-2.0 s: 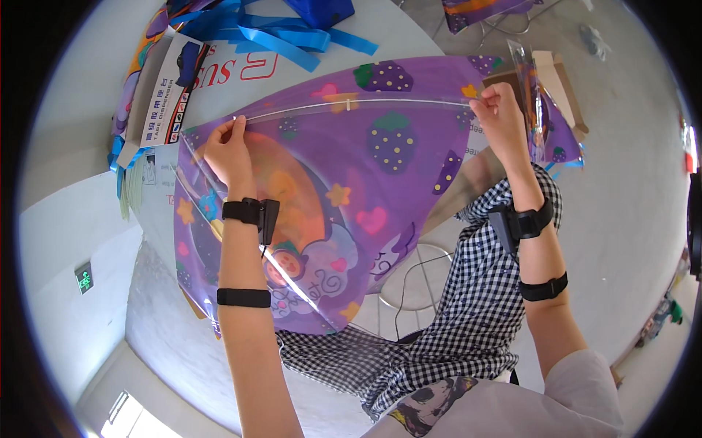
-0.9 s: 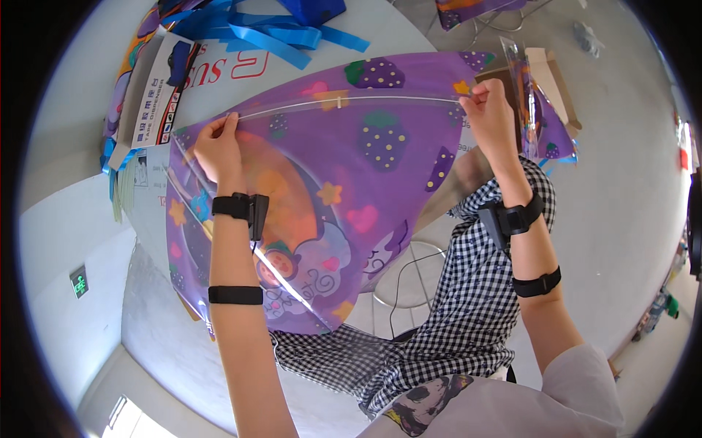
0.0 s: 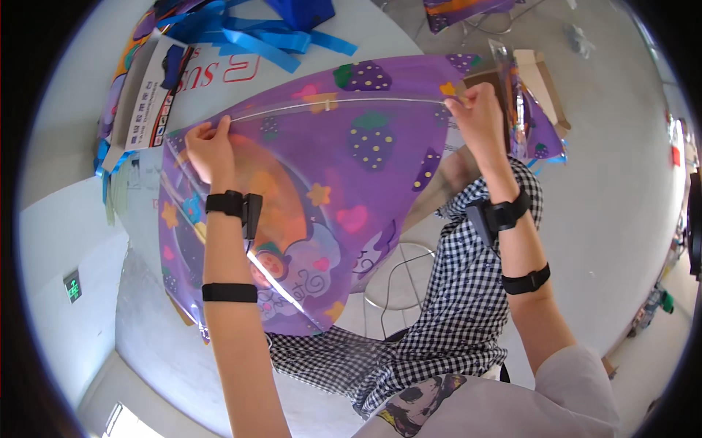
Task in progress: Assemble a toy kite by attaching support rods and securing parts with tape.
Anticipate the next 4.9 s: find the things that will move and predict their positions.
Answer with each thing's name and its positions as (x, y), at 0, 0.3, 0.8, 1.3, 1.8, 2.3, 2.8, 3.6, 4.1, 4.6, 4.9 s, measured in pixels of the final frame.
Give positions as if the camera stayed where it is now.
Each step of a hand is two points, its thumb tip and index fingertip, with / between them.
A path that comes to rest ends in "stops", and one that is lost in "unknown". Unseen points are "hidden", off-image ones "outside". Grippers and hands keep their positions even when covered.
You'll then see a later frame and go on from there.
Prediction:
left hand: (226, 116)/(208, 125) (221, 116)/(215, 126) (223, 115)/(216, 116) (323, 101)/(323, 95) (302, 103)/(299, 99) (239, 124)/(237, 106) (331, 147)/(315, 100) (281, 141)/(246, 117) stops
right hand: (452, 100)/(469, 95) (448, 102)/(467, 102) (453, 94)/(465, 95) (344, 95)/(341, 98) (374, 94)/(375, 94) (448, 102)/(450, 91) (369, 159)/(374, 112) outside outside outside outside

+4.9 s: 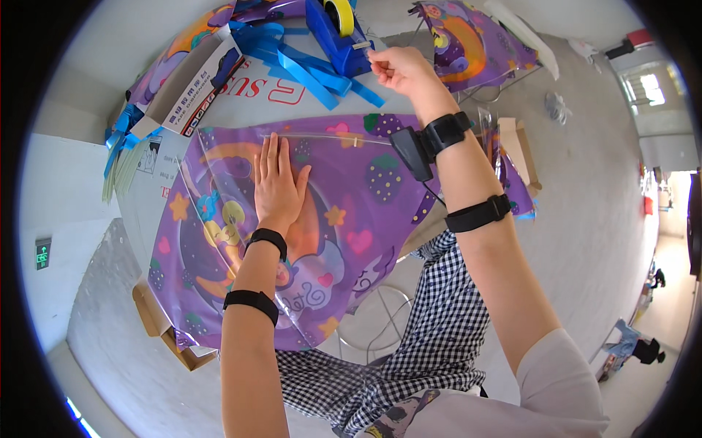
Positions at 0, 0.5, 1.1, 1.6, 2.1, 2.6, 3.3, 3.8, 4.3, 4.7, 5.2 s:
piece of clear tape: (363, 45) (359, 52) (387, 110) (374, 147) (368, 145) (370, 143) hidden hidden hidden hidden hidden
piece of clear tape: hidden hidden hidden hidden hidden hidden hidden hidden hidden (351, 28) (362, 55)
right hand: (364, 53)/(368, 56) (358, 55)/(361, 60) (399, 119)/(397, 116) (375, 153)/(389, 150) (373, 150)/(390, 149) (373, 149)/(391, 148) (385, 176)/(381, 179) (416, 90)/(421, 85) (337, 31)/(343, 33) (354, 36)/(357, 39) (359, 57)/(362, 64)

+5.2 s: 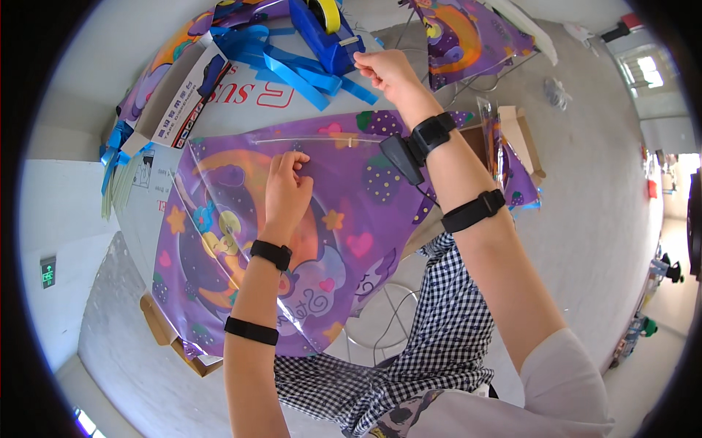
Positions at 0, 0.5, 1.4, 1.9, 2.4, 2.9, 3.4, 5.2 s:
purple cartoon kite sail: (310, 221) (310, 221) (310, 221) (310, 221) (310, 221) (310, 221) (310, 221) (268, 268)
piece of clear tape: (355, 50) (329, 120) (350, 148) (336, 142) (334, 144) (336, 142) hidden hidden
left hand: (305, 178)/(307, 161) (312, 140)/(314, 130) (344, 168)/(347, 159) (331, 143)/(329, 146) (332, 148)/(315, 146) (335, 148)/(308, 144) (333, 153)/(314, 142) (212, 330)/(193, 316)
right hand: (353, 52)/(356, 59) (349, 106)/(343, 104) (355, 138)/(359, 138) (337, 130)/(343, 133) (339, 134)/(346, 133) (339, 132)/(346, 130) (360, 109)/(372, 97) (373, 221)/(370, 191)

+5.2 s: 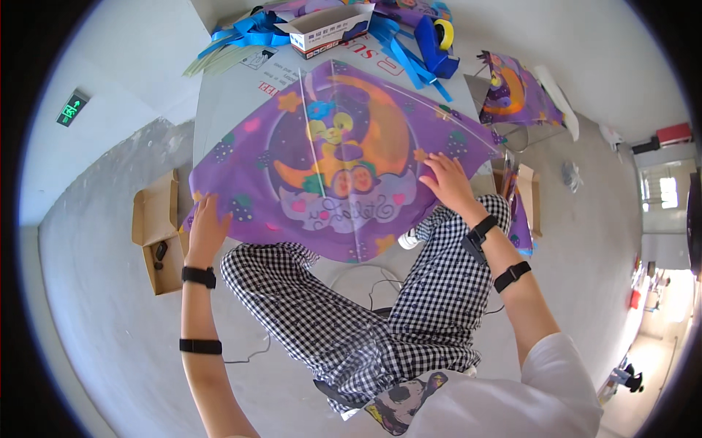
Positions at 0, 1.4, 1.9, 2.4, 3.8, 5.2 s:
purple cartoon kite sail: (340, 164) (363, 161) (376, 171) (373, 149) (352, 163) (352, 163)
left hand: (227, 218)/(215, 197) (290, 45)/(284, 47) (103, 121)/(101, 114) (260, 27)/(254, 30) (250, 282)/(262, 263) (247, 269)/(253, 263)
right hand: (422, 179)/(427, 157) (339, 170)/(340, 169) (327, 174)/(339, 171) (332, 165)/(336, 166) (457, 271)/(453, 272) (492, 271)/(486, 266)

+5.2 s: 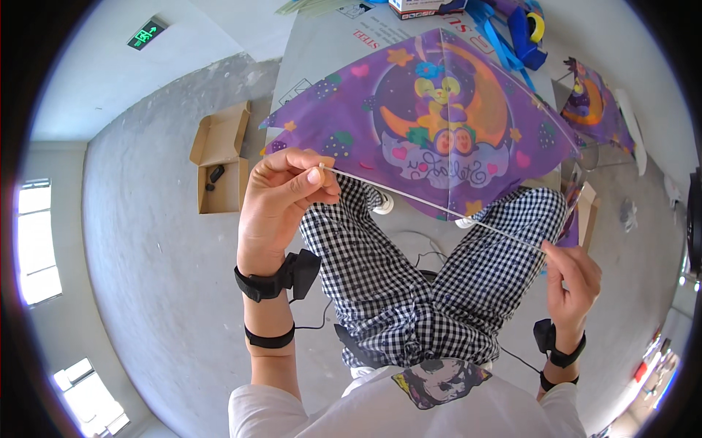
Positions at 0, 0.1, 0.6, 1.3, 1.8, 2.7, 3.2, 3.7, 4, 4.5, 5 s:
thin white rod with connector: (441, 208) (443, 209) (391, 193) (325, 132) (344, 81) (340, 85) stops
left hand: (311, 166)/(319, 163) (309, 168)/(320, 163) (385, 198)/(389, 191) (338, 134)/(347, 131) (295, 147)/(293, 128) (290, 138)/(288, 122) (281, 143)/(284, 119) stops
right hand: (551, 254)/(548, 244) (554, 255)/(552, 244) (498, 247)/(494, 237) (349, 139)/(342, 123) (364, 80)/(359, 72) (359, 82)/(354, 74) (356, 81)/(356, 74) (343, 83)/(342, 77) (342, 86)/(340, 80) (339, 88)/(335, 79) (355, 72)/(353, 74)

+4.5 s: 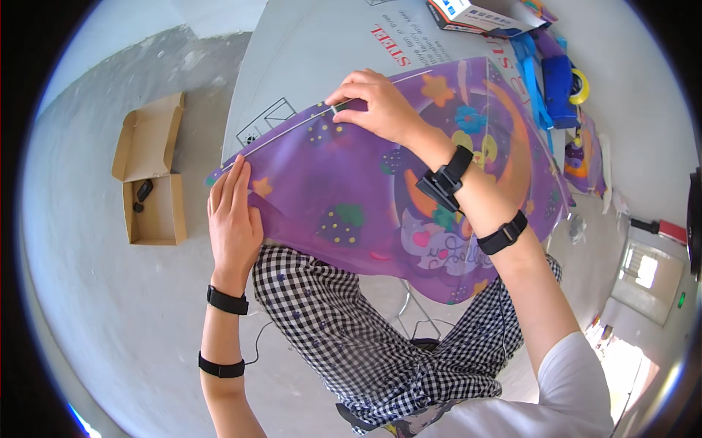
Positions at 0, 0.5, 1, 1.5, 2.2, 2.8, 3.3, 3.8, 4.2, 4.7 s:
left hand: (240, 205)/(247, 163) (241, 205)/(245, 164) (241, 207)/(247, 164) (248, 206)/(250, 164) (246, 206)/(249, 166) (244, 208)/(248, 167) (262, 219)/(279, 187) unknown
right hand: (337, 118)/(332, 102) (364, 96)/(359, 99) (365, 94)/(360, 95) (370, 93)/(364, 93) (368, 94)/(363, 93) (370, 94)/(365, 90) (364, 94)/(360, 94) (365, 93)/(363, 93) (364, 92)/(361, 93) (378, 96)/(374, 84)

